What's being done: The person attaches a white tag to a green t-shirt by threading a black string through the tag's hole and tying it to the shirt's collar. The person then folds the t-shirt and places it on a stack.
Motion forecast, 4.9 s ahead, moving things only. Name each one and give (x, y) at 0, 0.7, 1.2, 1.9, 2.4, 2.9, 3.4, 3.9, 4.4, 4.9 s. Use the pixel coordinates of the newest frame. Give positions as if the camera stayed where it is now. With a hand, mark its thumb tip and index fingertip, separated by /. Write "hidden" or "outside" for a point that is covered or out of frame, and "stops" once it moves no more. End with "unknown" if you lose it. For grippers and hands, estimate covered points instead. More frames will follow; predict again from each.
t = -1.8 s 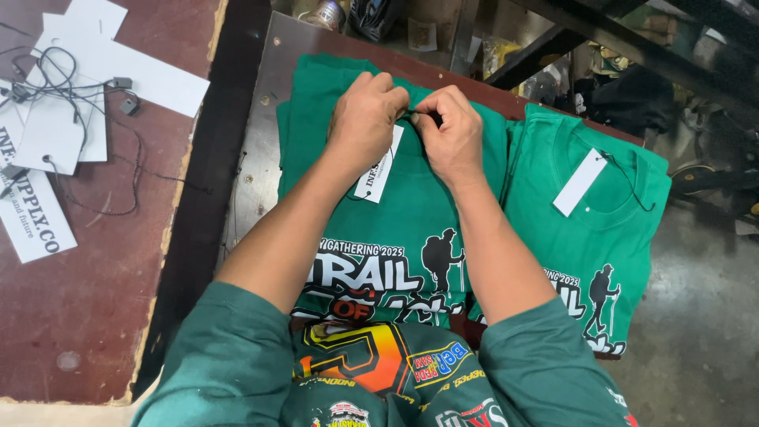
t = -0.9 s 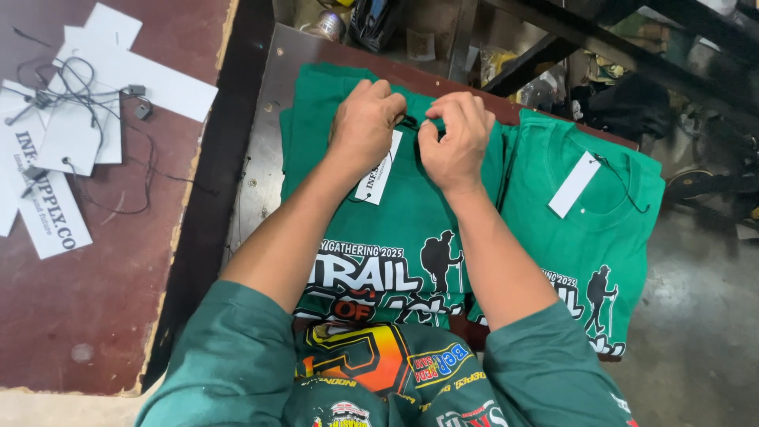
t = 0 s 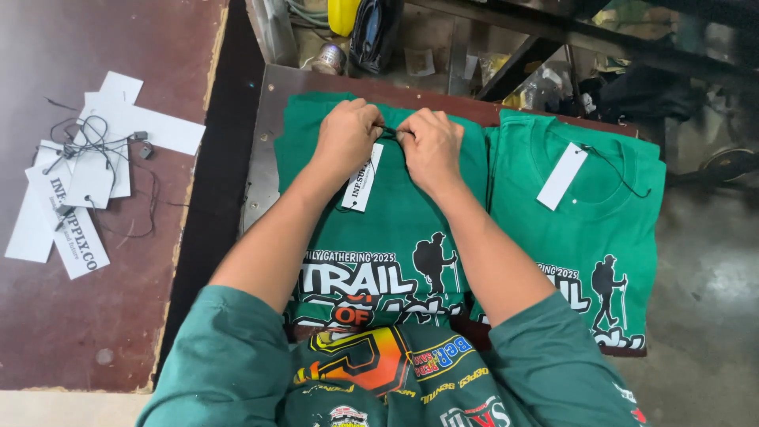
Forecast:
right hand: (401, 135)/(401, 136) (401, 132)/(407, 138) (400, 131)/(408, 139) (401, 130)/(407, 139) (399, 129)/(405, 136) (399, 130)/(405, 136) (399, 131)/(405, 136) (385, 129)/(389, 117) (378, 116)/(385, 123) (386, 132)/(390, 124)

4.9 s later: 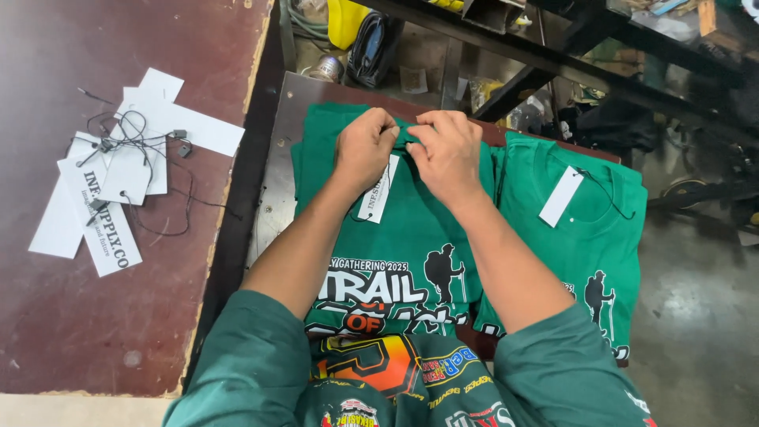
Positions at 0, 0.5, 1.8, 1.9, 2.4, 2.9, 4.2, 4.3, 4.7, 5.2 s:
left hand: (394, 130)/(392, 134) (394, 131)/(389, 136) (399, 138)/(391, 146) (399, 139)/(390, 145) (396, 136)/(388, 140) (397, 136)/(388, 142) (396, 135)/(390, 147) stops

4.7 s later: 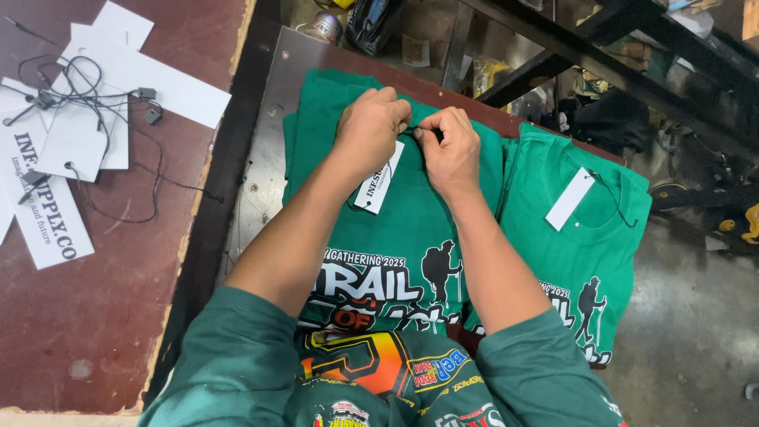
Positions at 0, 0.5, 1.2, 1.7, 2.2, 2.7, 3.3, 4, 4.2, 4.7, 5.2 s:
left hand: (399, 115)/(394, 132) (402, 116)/(396, 132) (405, 122)/(398, 126) (406, 122)/(397, 123) (404, 123)/(399, 122) (400, 114)/(405, 112) (404, 121)/(400, 119) (403, 109)/(401, 112) (403, 119)/(402, 117) stops

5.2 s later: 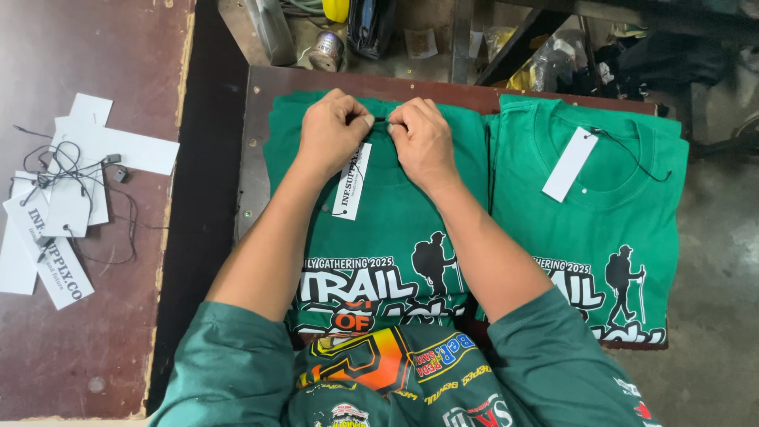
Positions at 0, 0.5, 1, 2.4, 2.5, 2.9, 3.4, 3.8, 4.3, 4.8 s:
white hang tag with black string: (351, 180) (351, 180) (351, 180) (368, 144) (351, 159) (362, 164) stops
left hand: (368, 119)/(364, 122) (372, 119)/(368, 118) (375, 119)/(371, 116) (381, 92)/(369, 69) (409, 112)/(397, 78) (440, 294)/(454, 267) (414, 262)/(417, 254) (423, 274)/(422, 269) (423, 276)/(421, 271) (414, 277)/(417, 274)
right hand: (390, 125)/(395, 128) (389, 124)/(395, 127) (387, 117)/(395, 124) (510, 153)/(514, 164) (510, 152)/(513, 160) (558, 158)/(554, 137) (520, 224)/(525, 197) (476, 160)/(470, 136) (522, 171)/(524, 160) (519, 186)/(512, 155)

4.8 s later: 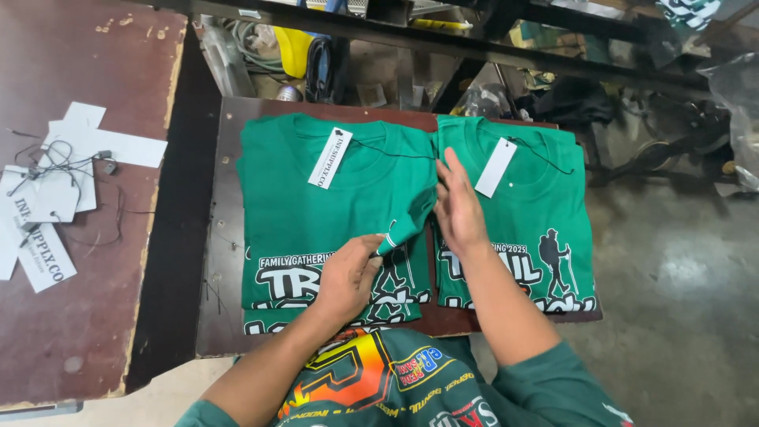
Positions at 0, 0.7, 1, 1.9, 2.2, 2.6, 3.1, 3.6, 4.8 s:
green printed t-shirt: (338, 213) (338, 214) (342, 213) (344, 210) (380, 194) (533, 216) (521, 218) (501, 196) (501, 196)
white hang tag with black string: (330, 158) (330, 158) (330, 158) (332, 158) (369, 146) (511, 173) stops
left hand: (379, 256)/(381, 253) (391, 263)/(389, 256) (403, 284)/(404, 261) (332, 280)/(352, 254) (370, 260)/(392, 241) (535, 270)/(545, 256) (515, 325)/(542, 289) (403, 216)/(394, 173) outside
right hand: (458, 179)/(451, 158) (443, 175)/(443, 152) (440, 179)/(429, 153) (416, 176)/(428, 145) (456, 147)/(471, 101) (589, 195)/(609, 160) (582, 211)/(595, 179) (523, 176)/(539, 145) (173, 174)/(154, 149)

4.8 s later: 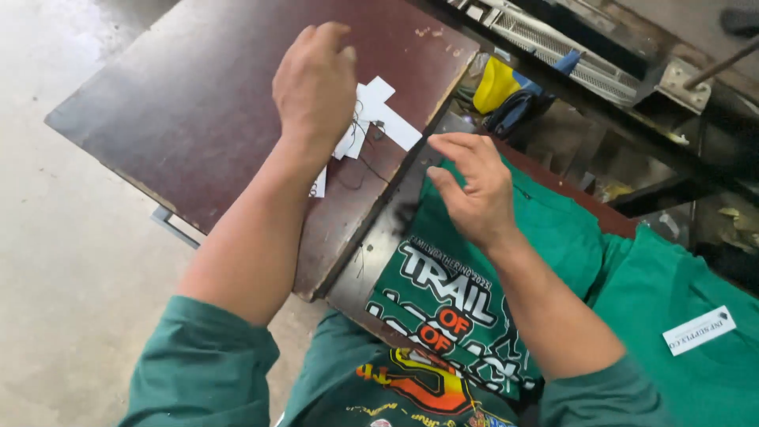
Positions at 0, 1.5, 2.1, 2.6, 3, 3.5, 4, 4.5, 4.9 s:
white hang tag with black string: hidden hidden (339, 78) (346, 75) (336, 49) (473, 155) (501, 243) (486, 238) (439, 201)
white printed hang tag: (317, 180) (317, 180) (295, 152) (290, 149) (292, 138) stops
left hand: (344, 51)/(344, 32) (346, 93)/(352, 73) (337, 95)/(338, 54) (357, 96)/(353, 40) outside (414, 86)/(406, 51) (469, 213)/(483, 199) (475, 209)/(477, 212) (493, 218)/(484, 190)
right hand: (431, 166)/(431, 142) (403, 71)/(395, 56) (400, 85)/(390, 71) (364, 67)/(369, 68) (380, 17)/(384, 25) (508, 131)/(508, 138) (526, 215)/(519, 214) (512, 214)/(505, 210) (513, 237)/(503, 224)

